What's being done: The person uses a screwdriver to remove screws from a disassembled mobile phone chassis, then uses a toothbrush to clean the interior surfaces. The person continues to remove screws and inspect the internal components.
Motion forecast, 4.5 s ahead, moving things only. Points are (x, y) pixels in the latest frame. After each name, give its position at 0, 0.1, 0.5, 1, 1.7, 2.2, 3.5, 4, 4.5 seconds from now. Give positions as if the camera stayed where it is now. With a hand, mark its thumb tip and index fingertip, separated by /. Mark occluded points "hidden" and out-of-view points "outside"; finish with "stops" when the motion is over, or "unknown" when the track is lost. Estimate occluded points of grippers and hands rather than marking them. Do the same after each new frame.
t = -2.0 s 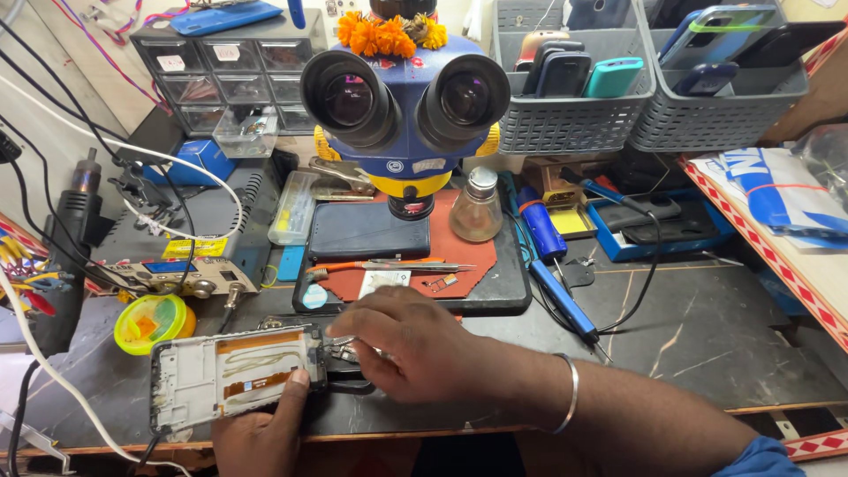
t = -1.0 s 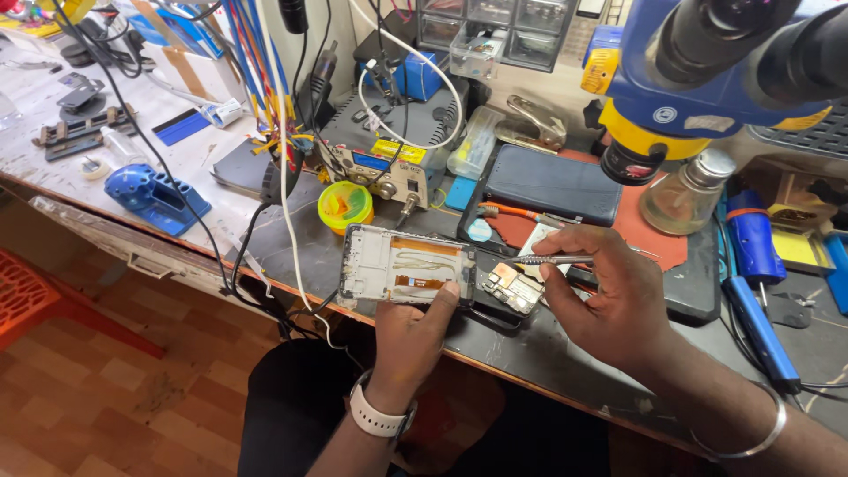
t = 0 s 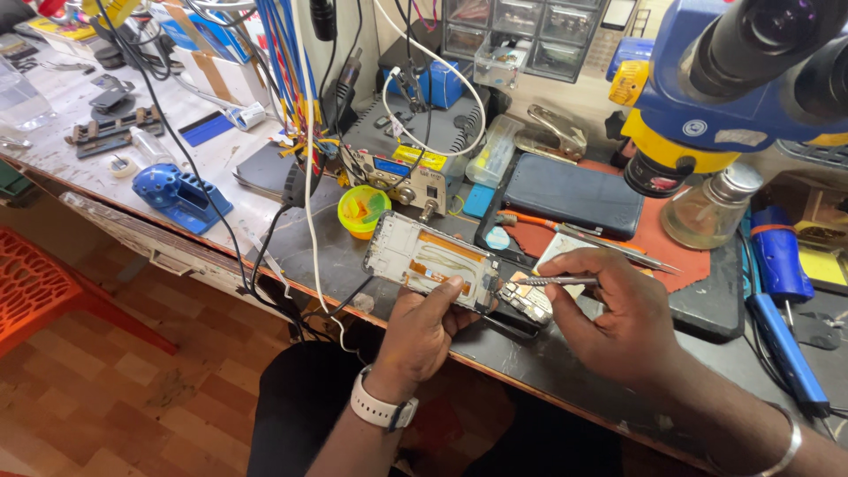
phone chassis with orange flex cables: (431, 264) (428, 261) (421, 259) (418, 255) (408, 250) (399, 245) (388, 237) (381, 225) (383, 223)
silver precision screwdriver: (556, 281) (558, 281) (539, 281) (521, 281) (509, 276) (525, 253) (457, 341) (477, 326) (494, 312)
left hand: (454, 276)/(467, 259) (452, 275)/(465, 258) (445, 272)/(461, 255) (443, 272)/(442, 232) (436, 265)/(451, 247) (421, 257)/(439, 235) (409, 251)/(425, 235) (406, 247)/(424, 236) (408, 246)/(426, 247)
right hand: (552, 291)/(553, 268) (550, 290)/(556, 267) (535, 294)/(538, 268) (514, 299)/(526, 265) (518, 291)/(505, 259) (524, 265)/(522, 238) (462, 320)/(458, 280) (442, 337)/(443, 315) (473, 328)/(479, 298)

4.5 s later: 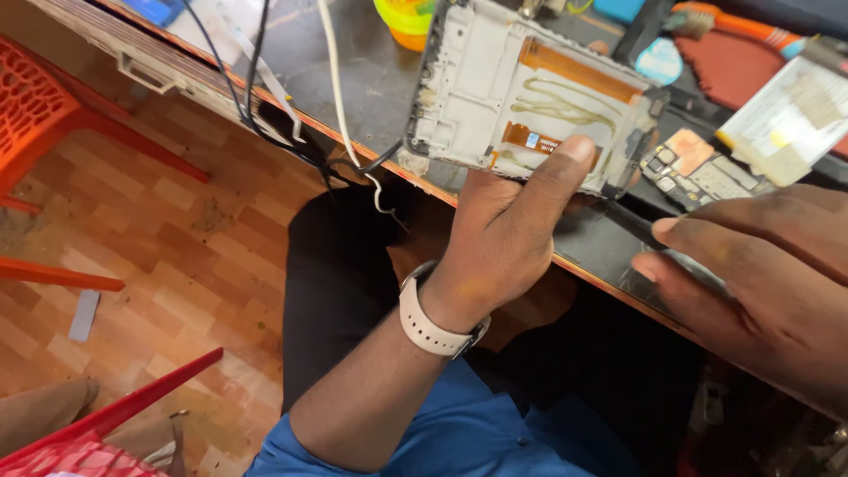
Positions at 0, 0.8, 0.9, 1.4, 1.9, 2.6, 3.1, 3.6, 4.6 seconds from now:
phone chassis with orange flex cables: (534, 99) (526, 92) (518, 93) (494, 88) (489, 82) (478, 85) (497, 70) (502, 75) (493, 75)
silver precision screwdriver: (689, 262) (703, 252) (701, 249) hidden hidden hidden hidden hidden hidden
left hand: (579, 149)/(601, 149) (572, 149)/(599, 146) (560, 152)/(589, 148) (539, 150)/(568, 130) (536, 145)/(564, 126) (523, 148)/(552, 125) (542, 135)/(574, 120) (547, 141)/(576, 123) (539, 129)/(570, 88)
right hand: (641, 275)/(667, 236) (651, 249)/(685, 222) (650, 242)/(681, 215) (623, 237)/(651, 212) (622, 239)/(651, 215) (610, 244)/(643, 223) (601, 227)/(623, 191) (617, 237)/(639, 204) (405, 231)/(426, 221)

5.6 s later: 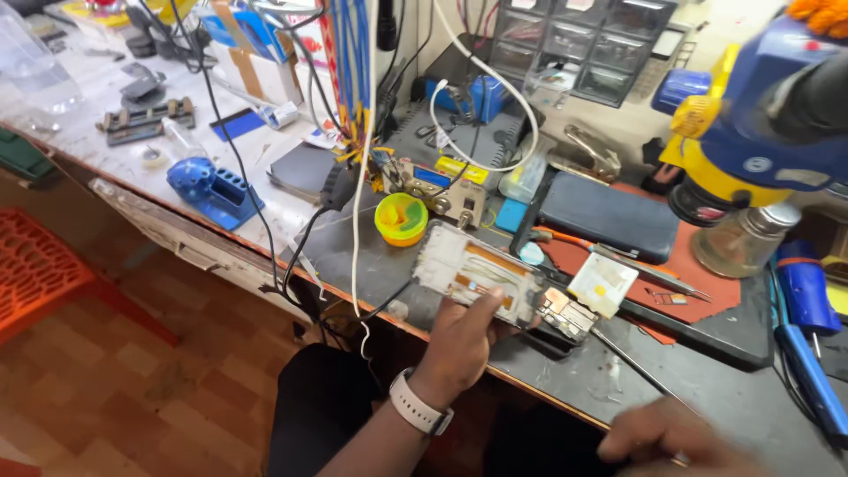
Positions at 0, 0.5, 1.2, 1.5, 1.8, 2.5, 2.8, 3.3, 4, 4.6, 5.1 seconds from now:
phone chassis with orange flex cables: (480, 274) (462, 272) (455, 269) (455, 268) (455, 271) (454, 266) (456, 264) (442, 260) stops
silver precision screwdriver: hidden (591, 302) (549, 319) (550, 319) (535, 318) (561, 308) (558, 305) (581, 293) (566, 313) (548, 314) (544, 307)
left hand: (499, 291)/(511, 269) (498, 299)/(473, 242) (488, 292)/(476, 249) (485, 291)/(480, 254) (483, 290)/(486, 266) (480, 276)/(491, 263) (479, 275)/(487, 256) (466, 266)/(480, 244) (461, 263)/(482, 245) (465, 267)/(478, 252) (459, 268)/(475, 253)
right hand: (620, 428)/(617, 406) (592, 317)/(607, 291) (565, 339)/(569, 323) (561, 333)/(560, 306) (554, 337)/(550, 323) (562, 328)/(568, 281) (550, 332)/(568, 281) (584, 304)/(590, 289) (574, 327)/(578, 309) (575, 332)/(556, 310) (562, 327)/(545, 293)

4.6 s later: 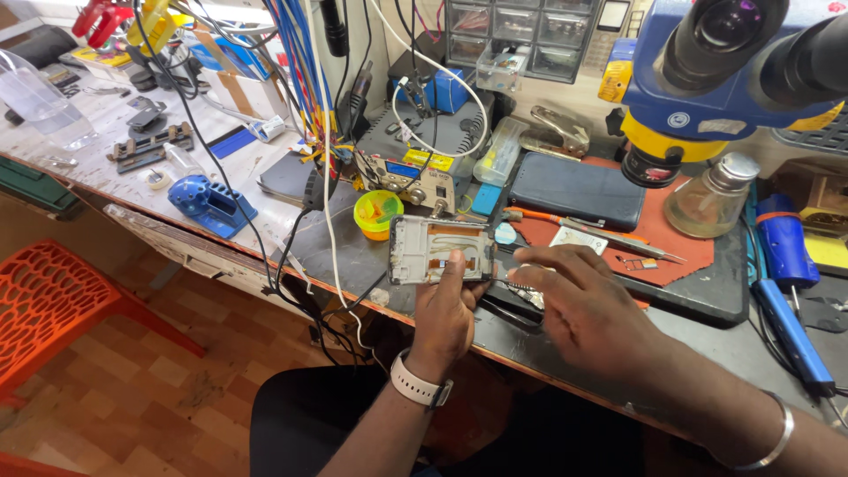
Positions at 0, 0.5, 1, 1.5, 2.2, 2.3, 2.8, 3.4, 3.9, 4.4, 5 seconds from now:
phone chassis with orange flex cables: (441, 250) (438, 252) (434, 253) (437, 250) (443, 252) (445, 252) (446, 253) (455, 261) (452, 258) stops
silver precision screwdriver: (519, 285) (522, 282) (516, 282) (527, 268) (537, 262) (543, 262) (536, 260) (530, 267) (536, 268) (539, 250) (545, 254)
left hand: (455, 255)/(467, 240) (450, 256)/(464, 242) (449, 257)/(464, 243) (439, 248)/(461, 230) (454, 254)/(468, 237) (454, 255)/(470, 235) (461, 257)/(471, 235) (475, 269)/(490, 251) (468, 266)/(482, 242) (457, 260)/(468, 233) (461, 261)/(472, 232)
right hand: (545, 299)/(525, 280) (539, 297)/(521, 269) (537, 293)/(531, 276) (544, 281)/(541, 271) (552, 272)/(559, 260) (552, 271)/(559, 259) (553, 274)/(557, 261) (545, 286)/(537, 259) (542, 286)/(539, 245) (559, 269)/(560, 261) (553, 265)/(561, 254)

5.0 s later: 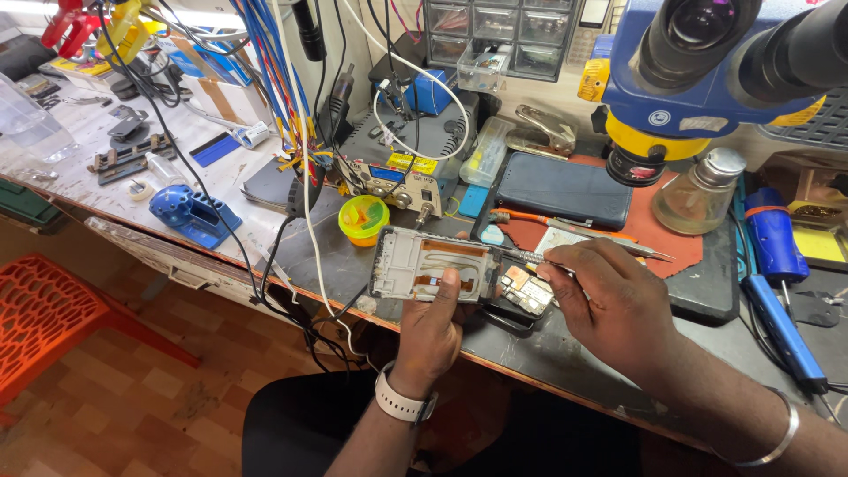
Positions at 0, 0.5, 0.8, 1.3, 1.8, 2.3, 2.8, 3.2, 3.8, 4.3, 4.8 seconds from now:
silver precision screwdriver: (535, 260) (531, 261) (534, 260) (534, 260) (532, 256) (529, 258) (529, 257) (531, 264) (524, 282) (517, 282) (513, 286)
left hand: (451, 269)/(462, 238) (456, 274)/(468, 245) (466, 280)/(473, 250) (463, 278)/(471, 247) (443, 268)/(450, 234) (445, 270)/(457, 243) (449, 273)/(466, 252) (436, 266)/(453, 238) (433, 260)/(456, 239) (439, 262)/(458, 243) (444, 264)/(464, 250)
right hand: (544, 271)/(551, 259) (546, 272)/(551, 260) (544, 272)/(545, 257) (538, 284)/(553, 234) (563, 273)/(552, 259) (548, 269)/(552, 259) (546, 270)/(550, 257) (547, 270)/(549, 261) (540, 280)/(544, 276) (535, 288)/(537, 279) (526, 299)/(528, 287)

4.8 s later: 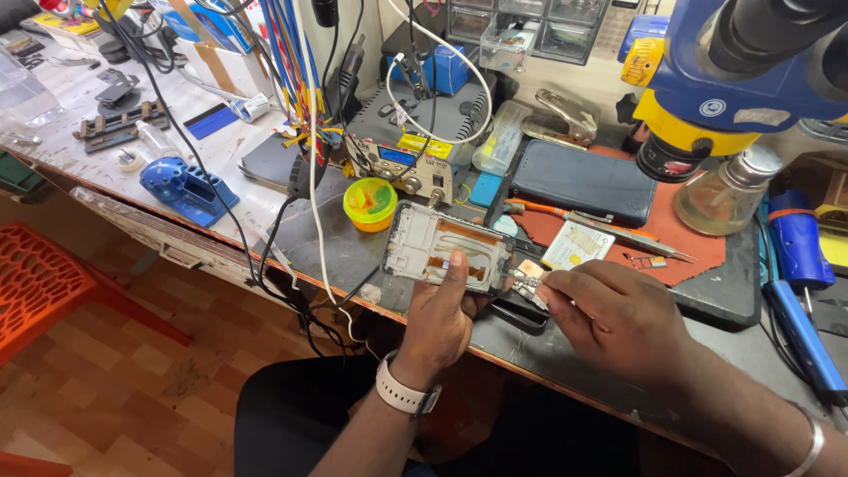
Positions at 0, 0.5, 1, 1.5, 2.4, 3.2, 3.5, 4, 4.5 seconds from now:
phone chassis with orange flex cables: (448, 249) (440, 249) (439, 256) (443, 261) (443, 262) (447, 260) (469, 271) stops
silver precision screwdriver: (530, 281) (541, 280) (600, 258) (596, 303) (585, 321) (542, 355) (557, 334) (558, 338) (557, 329)
left hand: (456, 254)/(477, 240) (444, 251)/(459, 227) (456, 266)/(451, 216) (425, 245)/(452, 216) (415, 243)/(461, 220) (410, 237)/(469, 226) (445, 257)/(498, 237) (457, 260)/(499, 237) (460, 259)/(501, 239)
right hand: (543, 296)/(546, 283) (550, 292)/(558, 281) (585, 266)/(595, 255) (559, 317)/(551, 299) (549, 325)/(529, 297) (520, 347)/(497, 319) (531, 329)/(516, 295) (524, 345)/(517, 319) (524, 347)/(521, 314)

